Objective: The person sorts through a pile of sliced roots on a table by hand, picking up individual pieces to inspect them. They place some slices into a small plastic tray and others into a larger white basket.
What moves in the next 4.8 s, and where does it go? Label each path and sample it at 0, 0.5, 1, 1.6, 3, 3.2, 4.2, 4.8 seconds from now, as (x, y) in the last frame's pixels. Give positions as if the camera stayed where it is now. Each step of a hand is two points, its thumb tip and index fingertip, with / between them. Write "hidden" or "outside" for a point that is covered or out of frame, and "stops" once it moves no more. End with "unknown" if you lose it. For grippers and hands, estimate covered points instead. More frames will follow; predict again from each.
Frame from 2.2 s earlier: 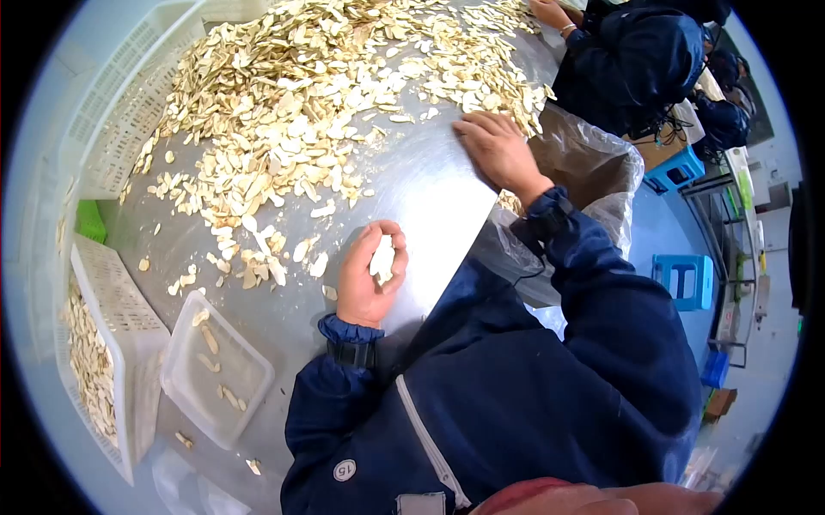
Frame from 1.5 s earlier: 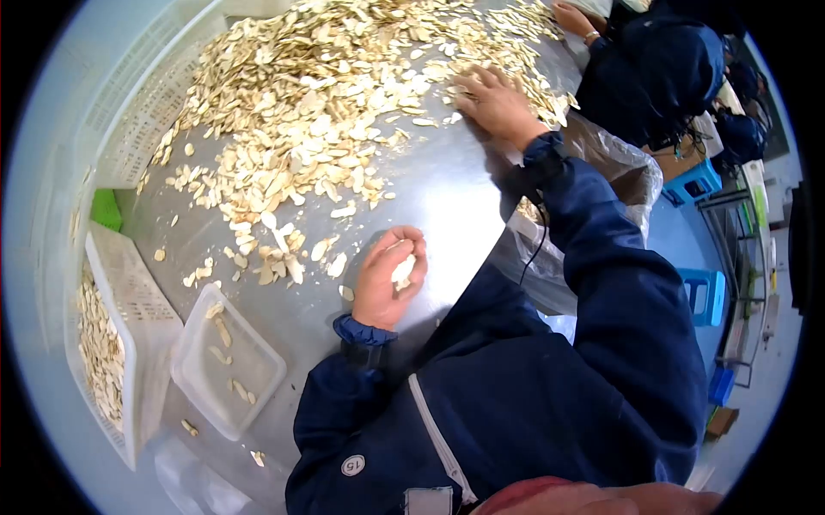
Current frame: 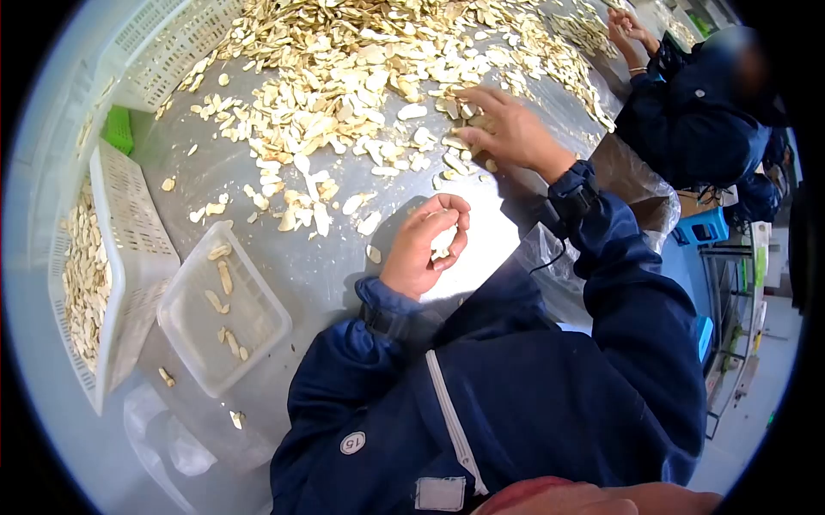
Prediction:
handful of pale root slices: (443, 239) (444, 241) (438, 222) (459, 243) (450, 252) (454, 267) (448, 245) (451, 262)
left hand: (452, 213)/(464, 211) (454, 214)/(465, 212) (424, 187)/(457, 193) (464, 218)/(478, 224) (458, 215)/(479, 224) (472, 232)/(495, 224) (445, 199)/(476, 212) (459, 223)/(480, 235)
right hand: (472, 123)/(466, 93) (484, 118)/(476, 101) (461, 155)/(450, 140) (436, 147)/(433, 132) (416, 175)/(395, 154) (471, 131)/(460, 115) (502, 158)/(494, 144) (449, 193)/(434, 172)

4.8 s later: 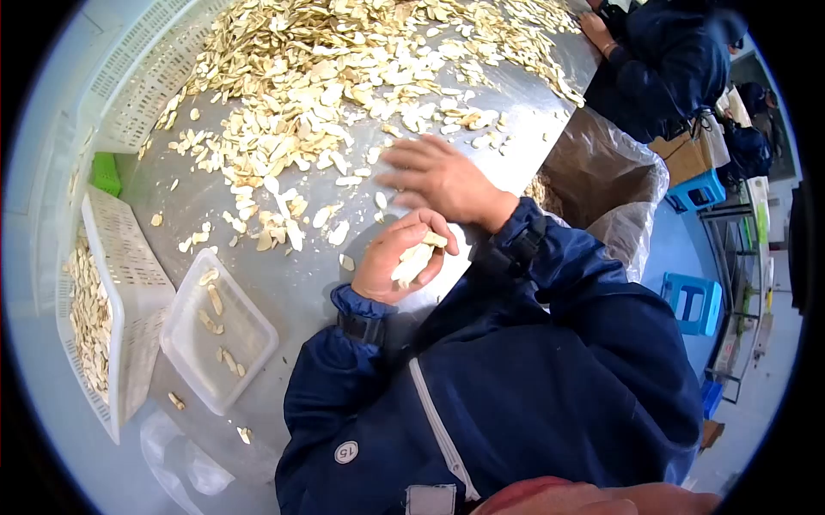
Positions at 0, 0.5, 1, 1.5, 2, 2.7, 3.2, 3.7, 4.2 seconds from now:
handful of pale root slices: (414, 260) (404, 242) (405, 241) (405, 240) (407, 237) (400, 235) (400, 234) (407, 238) (419, 256)
left hand: (416, 221)/(441, 230) (397, 203)/(420, 210) (398, 203)/(420, 211) (397, 201)/(420, 209) (390, 195)/(424, 200) (385, 200)/(408, 211) (385, 197)/(414, 206) (397, 200)/(423, 212) (423, 210)/(444, 238)
right hand: (410, 193)/(392, 175) (476, 139)/(468, 128) (478, 133)/(477, 123) (490, 119)/(480, 131) (483, 168)/(481, 165) (479, 119)/(483, 110) (470, 128)/(466, 123) (469, 158)/(456, 144) (408, 177)/(405, 160)

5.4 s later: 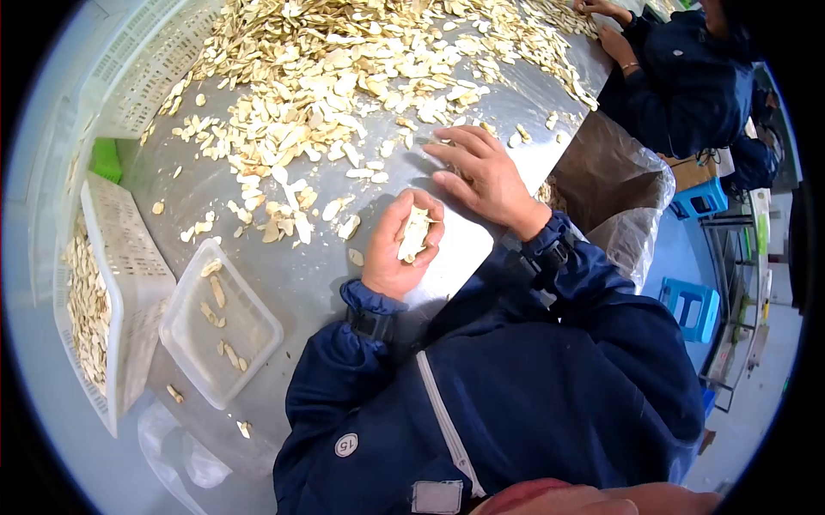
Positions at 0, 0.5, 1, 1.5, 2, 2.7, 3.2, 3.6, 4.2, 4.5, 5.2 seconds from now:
left hand: (400, 193)/(426, 205) (411, 196)/(432, 209) (414, 200)/(432, 214) (410, 198)/(430, 212) (413, 197)/(433, 211) (425, 201)/(444, 214) (419, 201)/(440, 217) stops
right hand: (440, 176)/(433, 153) (424, 136)/(419, 103) (475, 83)/(468, 64) (426, 114)/(407, 100) (432, 89)/(416, 80) (288, 178)/(265, 159) (457, 126)/(454, 114) (464, 130)/(460, 120) (436, 135)/(430, 119) (542, 129)/(541, 119) (451, 113)/(442, 94)

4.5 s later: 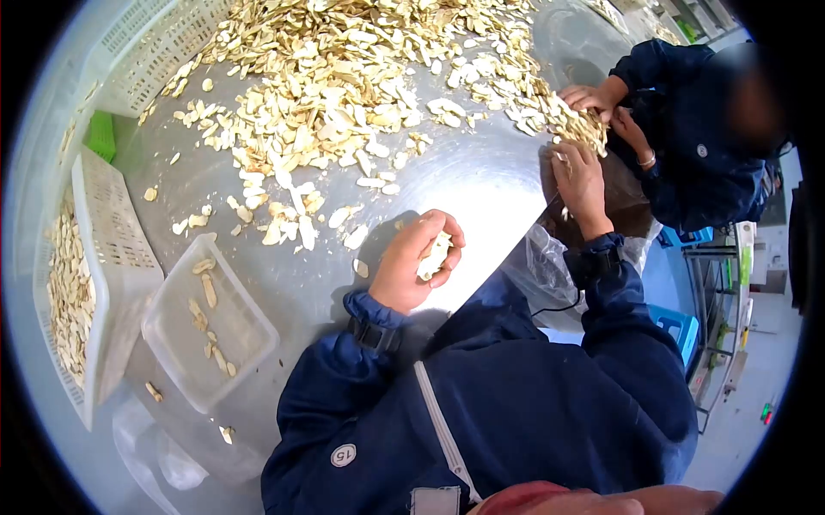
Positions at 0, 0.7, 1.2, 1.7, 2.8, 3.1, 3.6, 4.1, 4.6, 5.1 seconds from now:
right hand: (551, 157)/(552, 147) (470, 133)/(462, 112) (436, 157)/(420, 134) (441, 133)/(435, 122) (488, 180)/(476, 173) (470, 181)/(460, 166) (488, 131)/(477, 118) (422, 141)/(418, 132) (469, 145)/(458, 126) (453, 165)/(441, 151)

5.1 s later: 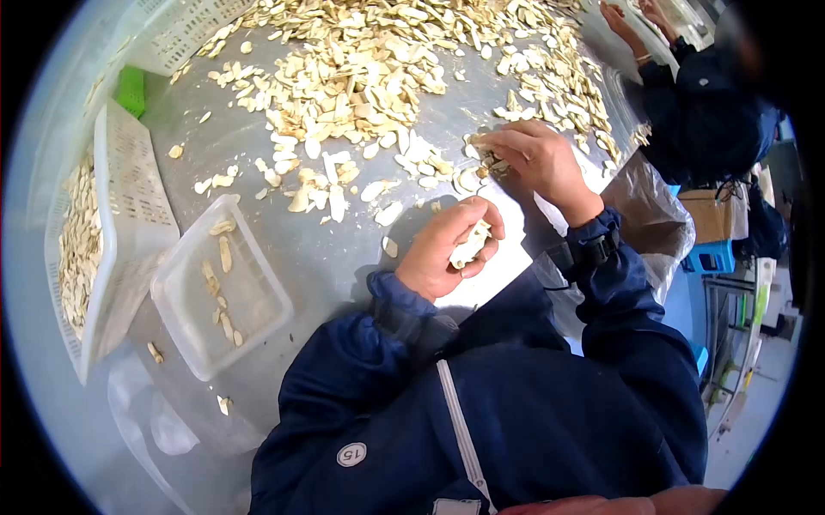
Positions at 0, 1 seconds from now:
left hand: (476, 201)/(496, 227) (454, 193)/(476, 209)
right hand: (498, 150)/(487, 135) (516, 146)/(512, 129)

